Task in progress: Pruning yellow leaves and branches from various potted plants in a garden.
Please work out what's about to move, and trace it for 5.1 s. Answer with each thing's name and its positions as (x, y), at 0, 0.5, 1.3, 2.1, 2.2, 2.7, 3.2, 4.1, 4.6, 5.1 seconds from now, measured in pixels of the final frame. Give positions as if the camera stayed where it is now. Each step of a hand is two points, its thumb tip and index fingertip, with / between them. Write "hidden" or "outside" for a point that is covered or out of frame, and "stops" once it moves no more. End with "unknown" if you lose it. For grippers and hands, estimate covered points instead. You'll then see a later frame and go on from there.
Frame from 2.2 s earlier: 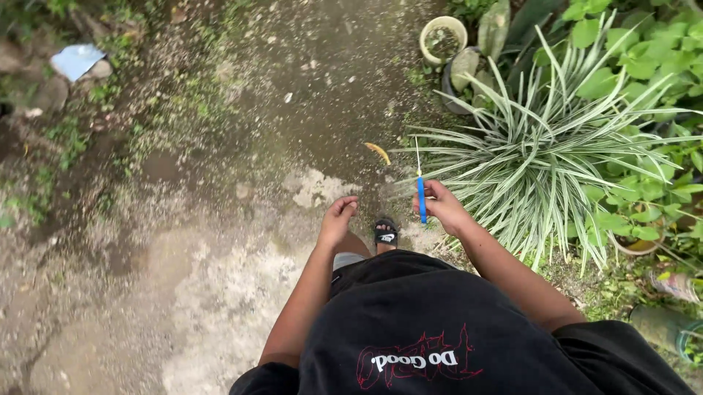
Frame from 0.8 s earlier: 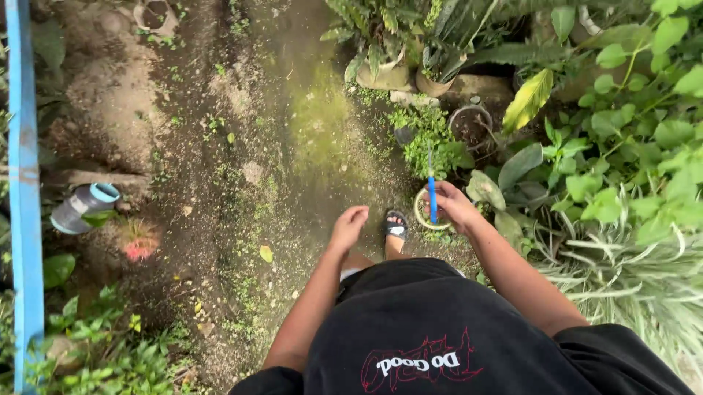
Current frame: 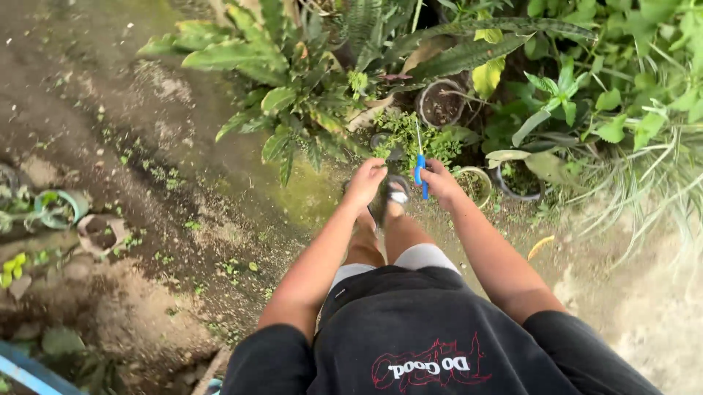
blue-handled scissors: (421, 163) (399, 138) (391, 118) (415, 133) (414, 133) (398, 153) (374, 169) (348, 160) (341, 197) (309, 174)
dried brown leaf: hidden hidden hidden hidden hidden hidden hidden (312, 129) (289, 184) (295, 184)
left hand: (386, 172)/(385, 161) (383, 133)/(383, 127) (366, 134)/(368, 131) (370, 136)/(371, 138) (372, 136)/(372, 141) (356, 156)/(356, 156) (337, 174)/(337, 171) (320, 161)/(321, 134) (292, 160)/(295, 156) (297, 169)/(292, 163)
right hand: (417, 170)/(419, 164) (395, 133)/(400, 139) (393, 108)/(394, 118) (411, 135)/(412, 134) (411, 132)/(410, 134) (392, 156)/(393, 155) (367, 171)/(370, 168) (340, 162)/(343, 157) (337, 193)/(340, 192) (300, 178)/(305, 178)

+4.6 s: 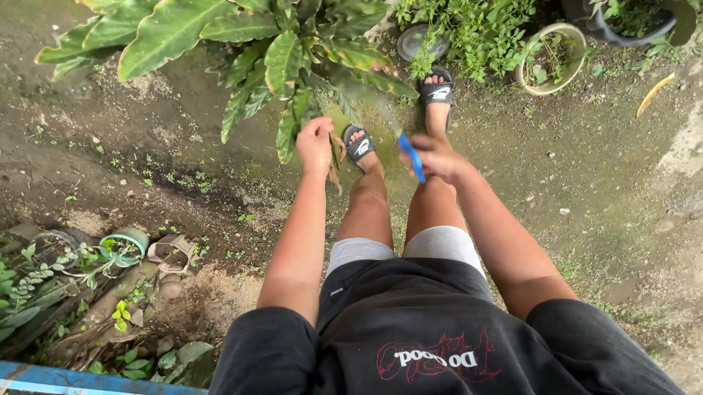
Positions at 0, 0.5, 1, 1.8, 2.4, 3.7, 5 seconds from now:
blue-handled scissors: (408, 150) (353, 134) (390, 134) (372, 104) (375, 26) (309, 7) (310, 27)
left hand: (326, 125)/(328, 118) (336, 132)/(327, 127) (343, 93)/(348, 82) (320, 109)/(328, 83) outside outside (263, 5)/(262, 5)
right hand: (403, 148)/(402, 144) (346, 145)/(350, 140) (382, 137)/(390, 132) (358, 112)/(365, 108) (362, 47)/(369, 24) (319, 21)/outside (325, 36)/(322, 22)

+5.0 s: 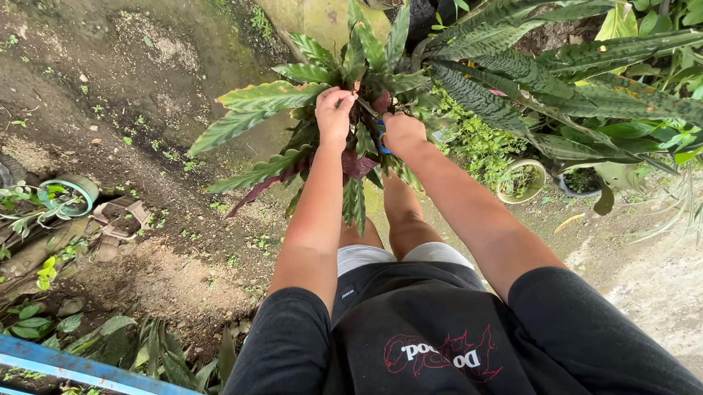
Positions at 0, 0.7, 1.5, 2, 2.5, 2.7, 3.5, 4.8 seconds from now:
blue-handled scissors: (380, 125) (404, 150) (386, 130) (386, 159) (395, 129) (399, 128) (409, 135) (406, 136)
left hand: (353, 96)/(351, 94) (448, 84)/(435, 38) (365, 177)/(346, 145) (361, 179)/(344, 152) (367, 181)/(356, 155) (371, 183)/(361, 156) stops
right hand: (390, 138)/(391, 125) (406, 141)/(409, 129) (380, 147)/(391, 124) (393, 172)/(393, 155) (396, 136)/(407, 124) (400, 138)/(414, 123) (400, 145)/(405, 135) (399, 150)/(405, 135)

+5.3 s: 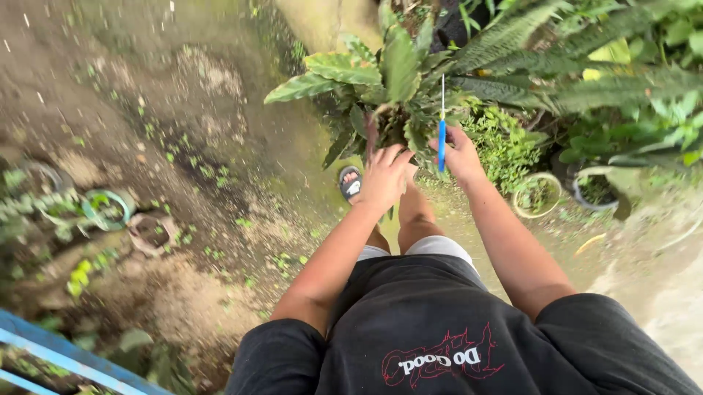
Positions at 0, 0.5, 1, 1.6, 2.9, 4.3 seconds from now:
blue-handled scissors: (442, 134) (444, 225) (491, 276) (562, 298) (641, 95) (589, 43)
broad yellow-green leaf: (610, 55) (610, 55) (610, 55) (610, 55) (610, 55) (568, 69)
left hand: (401, 176)/(411, 153) (402, 206)/(388, 207) (459, 261)/(459, 259) (517, 267)/(516, 262) (620, 177)/(616, 172) (551, 83)/(543, 81)
right hand: (432, 142)/(437, 131) (437, 229)/(441, 217) (484, 283)/(487, 268) (558, 305)/(551, 291) (644, 99)/(644, 85) (589, 49)/(588, 45)

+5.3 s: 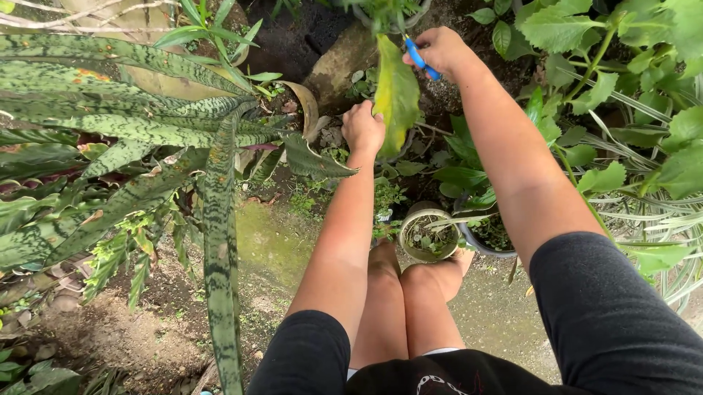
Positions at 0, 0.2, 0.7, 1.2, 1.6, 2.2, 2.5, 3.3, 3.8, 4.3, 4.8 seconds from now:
blue-handled scissors: (414, 54) (421, 71) (481, 149) (529, 266) (489, 264) (439, 182) (378, 135) outside outside outside outside
broad yellow-green leaf: (395, 97) (388, 118) (390, 183) (420, 101) (420, 101) (420, 101) hidden hidden hidden hidden hidden
left hand: (380, 116)/(371, 105) (372, 132)/(363, 121) (377, 180)/(371, 177) (467, 206)/(447, 182) (401, 284)/(396, 258) outside/(424, 362) unknown
right hand: (403, 62)/(409, 51) (409, 80)/(419, 69) (475, 154)/(472, 140) (525, 277)/(516, 254) (485, 276)/(477, 252) (442, 201)/(435, 178) (378, 158)/(371, 133) outside outside outside outside

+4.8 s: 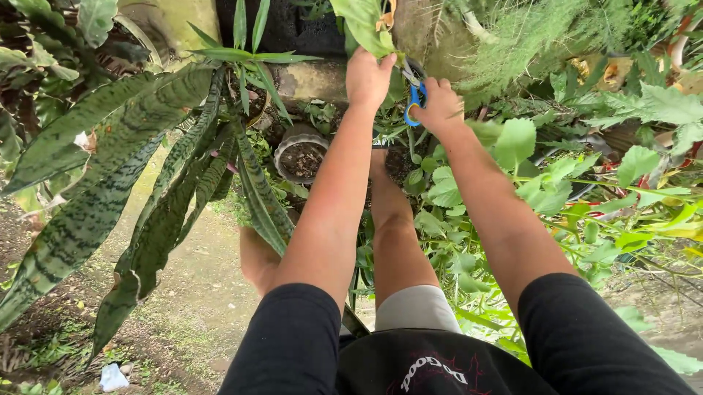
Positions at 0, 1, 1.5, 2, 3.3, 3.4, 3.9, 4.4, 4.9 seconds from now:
blue-handled scissors: (415, 94) (416, 169) (393, 249) (681, 153) (573, 211) (557, 210) (417, 226) outside outside
wilted green leaf with yellow stalk: (366, 24) (373, 115) (158, 145) hidden hidden hidden hidden hidden hidden
narrow orange-yellow leaf: hidden outside outside outside (542, 37) (521, 48) hidden hidden hidden
left hand: (394, 55)/(385, 51) (369, 168)/(352, 159) (346, 247)/(325, 211) (591, 212)/(591, 186) (602, 108)/(587, 93) (590, 121)/(573, 107) (394, 344)/(379, 318) outside outside
right hand: (412, 112)/(428, 84) (403, 179)/(411, 165) (379, 258)/(387, 235) (676, 157)/(661, 143) (558, 242)/(567, 194) (542, 242)/(549, 196) (427, 261)/(409, 221) outside outside

